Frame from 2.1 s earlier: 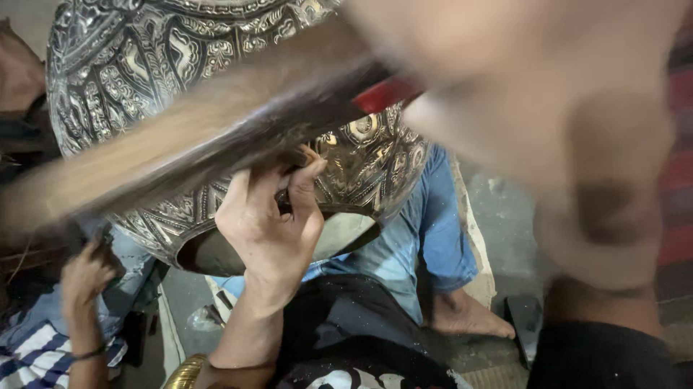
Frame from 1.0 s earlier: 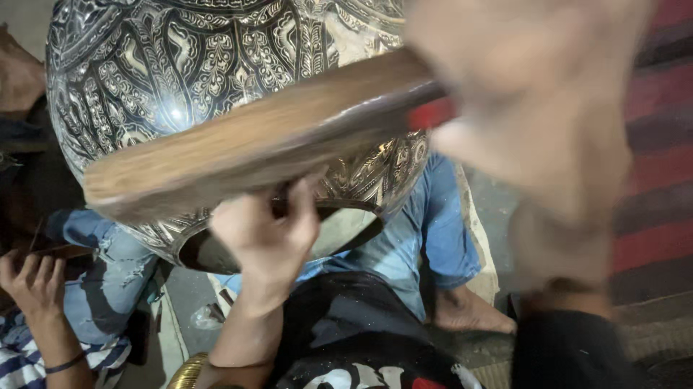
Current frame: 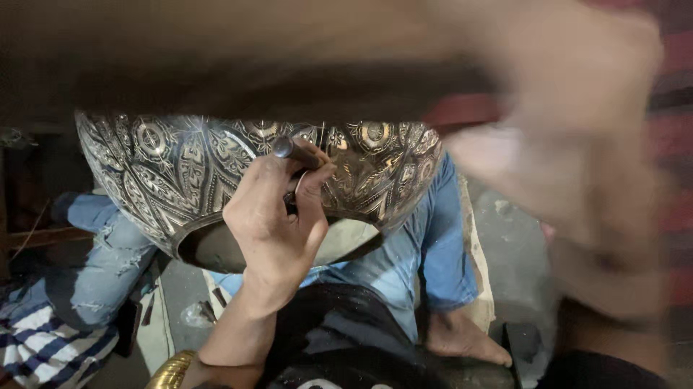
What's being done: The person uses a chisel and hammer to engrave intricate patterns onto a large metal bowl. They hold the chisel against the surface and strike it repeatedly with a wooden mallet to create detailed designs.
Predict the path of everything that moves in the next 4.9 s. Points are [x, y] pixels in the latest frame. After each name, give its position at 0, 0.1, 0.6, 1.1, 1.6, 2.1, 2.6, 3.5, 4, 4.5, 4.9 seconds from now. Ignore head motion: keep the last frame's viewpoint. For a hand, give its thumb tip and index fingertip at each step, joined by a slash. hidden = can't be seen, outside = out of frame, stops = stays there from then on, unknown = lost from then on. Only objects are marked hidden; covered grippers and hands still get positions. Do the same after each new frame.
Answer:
wooden mallet stick: [271, 59] [305, 107] [281, 128] [491, 171] [503, 118] [293, 90] [490, 21] [351, 31] [520, 18] [543, 24] [471, 40]
metal chisel with brass collar: [301, 153] [305, 155] [282, 159] [254, 163] [335, 136] [337, 149] [345, 134] [354, 139] [357, 140] stops
left hand: [312, 170]/[310, 154] [316, 170]/[312, 154] [321, 172]/[314, 160] [304, 169]/[293, 146] [345, 158]/[334, 123] [340, 158]/[335, 136] [342, 157]/[339, 128] [326, 172]/[347, 130] [327, 167]/[348, 126] [330, 170]/[352, 127] [328, 174]/[347, 135]
right hand: [445, 148]/[493, 54] [423, 153]/[429, 59] [468, 145]/[456, 86] [433, 177]/[460, 166] [472, 165]/[528, 127] [428, 100]/[362, 35] [467, 119]/[403, 48] [498, 126]/[454, 51] [529, 64]/outside [488, 110]/[459, 67] [483, 140]/[459, 70]

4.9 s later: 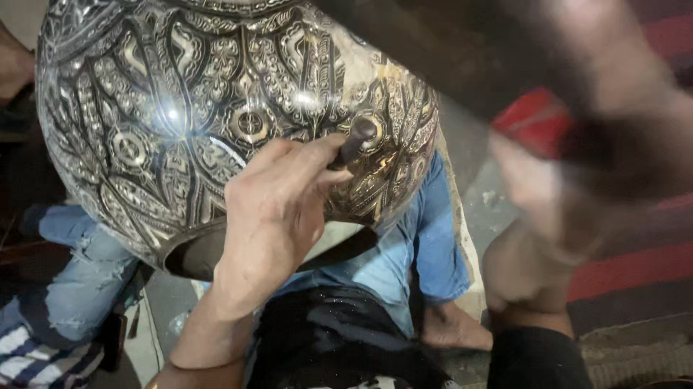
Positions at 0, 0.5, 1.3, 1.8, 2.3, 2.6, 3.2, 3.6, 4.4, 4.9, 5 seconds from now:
wooden mallet stick: [455, 49] [515, 77] [270, 163] [263, 162] [242, 138] [222, 119] [237, 132] [196, 116] [615, 17] [234, 251] [193, 259]
metal chisel with brass collar: [352, 145] [293, 171] hidden hidden hidden hidden hidden hidden [271, 149] hidden hidden
left hand: [319, 179]/[338, 141] [307, 182]/[297, 165] [294, 186]/[289, 181] [294, 184]/[292, 168] [300, 177]/[296, 161] [295, 182]/[293, 169] [298, 182]/[293, 168] [297, 170]/[291, 153] [303, 136]/[283, 109] [318, 217]/[285, 194] [320, 214]/[286, 189]
right hand: [469, 143]/[445, 78] [463, 123]/[451, 71] [374, 173]/[313, 122] [380, 163]/[321, 106] [397, 160]/[347, 96] [402, 157]/[360, 92] [423, 145]/[405, 64] [416, 124]/[399, 21] [531, 106]/[614, 25] [373, 224]/[409, 162] [380, 240]/[387, 184]

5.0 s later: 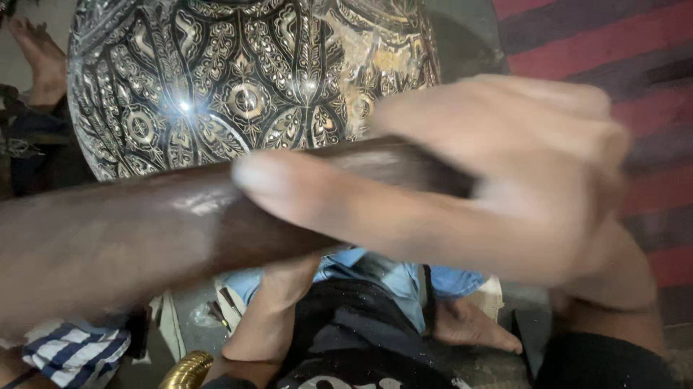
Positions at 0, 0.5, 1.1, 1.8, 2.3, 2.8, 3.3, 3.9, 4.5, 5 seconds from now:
wooden mallet stick: [195, 227] [220, 185] [208, 162] [255, 178] [203, 197] [238, 180] [522, 137] [271, 102] [275, 130] [313, 104]
metal chisel with brass collar: hidden hidden hidden hidden hidden hidden [322, 153] hidden hidden [344, 163]
left hand: [328, 205]/[294, 179] [306, 189]/[298, 176] [309, 186]/[302, 177] [324, 194]/[283, 178] [317, 205]/[300, 187] [314, 197]/[303, 182] [328, 174]/[322, 147] [318, 174]/[336, 156] [322, 176]/[347, 155] [324, 176]/[341, 161]
right hand: [372, 216]/[377, 160] [338, 197]/[309, 134] [373, 147]/[295, 93] [344, 184]/[381, 142] [331, 177]/[394, 135] [401, 209]/[348, 179] [448, 192]/[476, 176] [449, 147]/[449, 88] [435, 150]/[412, 109] [445, 144]/[429, 97]

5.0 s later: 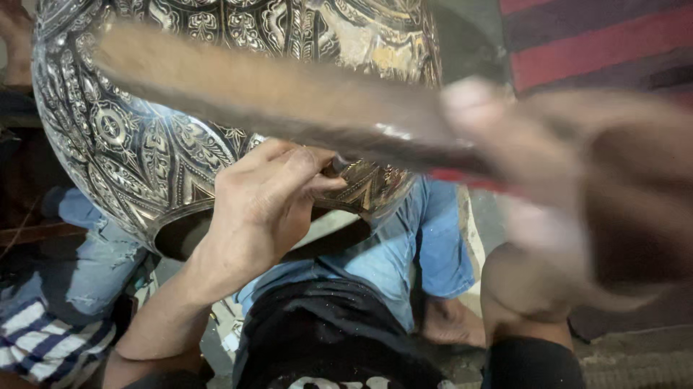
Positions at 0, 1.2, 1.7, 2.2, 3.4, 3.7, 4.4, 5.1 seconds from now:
wooden mallet stick: [298, 103] [318, 89] [344, 113] [397, 120] [284, 115] [261, 135] [494, 207] [589, 203]
metal chisel with brass collar: [335, 165] [356, 167] [343, 170] [343, 180] hidden hidden [366, 155] [421, 196]
left hand: [312, 178]/[331, 163] [313, 189]/[347, 155] [319, 188]/[343, 161] [327, 187]/[334, 171] [309, 193]/[326, 176] [309, 197]/[328, 181] [348, 189]/[370, 149] [387, 199]/[419, 211]
right hand: [448, 153]/[433, 101] [458, 186]/[454, 143] [466, 200]/[462, 160] [468, 204]/[462, 161] [465, 222]/[430, 172] [480, 221]/[474, 184] [417, 201]/[446, 196] [492, 198]/[522, 191]

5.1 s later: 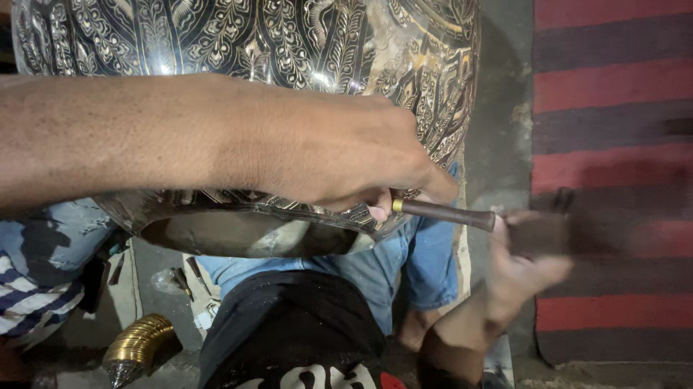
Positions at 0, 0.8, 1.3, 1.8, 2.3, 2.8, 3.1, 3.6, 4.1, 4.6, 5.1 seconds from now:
wooden mallet stick: [585, 236] [606, 277] [599, 274] [601, 268] [590, 264] [544, 241] [550, 232] [613, 254] [606, 246] [543, 228] [545, 218]
metal chisel with brass collar: [435, 212] [436, 216] [438, 217] [434, 217] [440, 217] [440, 218] [444, 218] [446, 216] [446, 213] [448, 210] [452, 206]
left hand: [401, 210]/[429, 225] [407, 201]/[417, 223] [416, 204]/[413, 224] [418, 194]/[425, 222] [415, 194]/[440, 229] [412, 197]/[440, 217] [410, 197]/[411, 221] [407, 197]/[440, 220] [403, 192]/[450, 213] [419, 186]/[452, 214] [418, 188]/[444, 213]
right hand: [492, 215]/[522, 213] [489, 226]/[535, 222] [495, 234]/[537, 229] [472, 220]/[523, 207] [479, 229]/[525, 211] [486, 208]/[522, 199] [488, 206]/[519, 202] [498, 210]/[550, 202] [491, 194]/[517, 186] [501, 199]/[535, 189] [512, 203]/[549, 187]

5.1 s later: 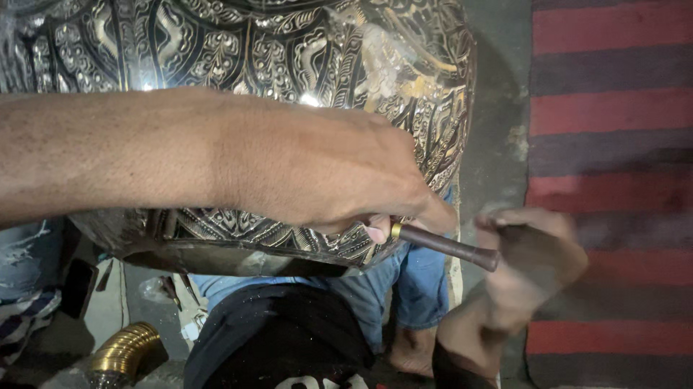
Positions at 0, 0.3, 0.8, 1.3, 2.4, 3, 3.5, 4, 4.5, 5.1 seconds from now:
wooden mallet stick: [536, 251] [599, 275] [543, 247] [601, 260] [591, 266] [542, 251] [538, 243] [600, 256] [534, 228] [528, 244]
metal chisel with brass collar: [440, 243] [440, 242] [440, 241] [441, 241] [443, 234] [444, 233] [446, 233] [448, 233] [444, 228] [443, 224]
left hand: [405, 225]/[432, 248] [402, 226]/[426, 249] [406, 224]/[425, 250] [400, 220]/[414, 245] [415, 215]/[451, 230] [416, 217]/[360, 233] [416, 202]/[361, 226] [424, 183]/[349, 220] [413, 207]/[411, 234] [394, 208]/[421, 225]
right hand: [503, 232]/[541, 219] [494, 225]/[527, 215] [499, 215]/[556, 214] [515, 231]/[562, 223] [489, 215]/[514, 210] [488, 218]/[533, 207] [504, 224]/[553, 223] [518, 223]/[579, 214] [508, 209]/[537, 205] [509, 220]/[557, 206]

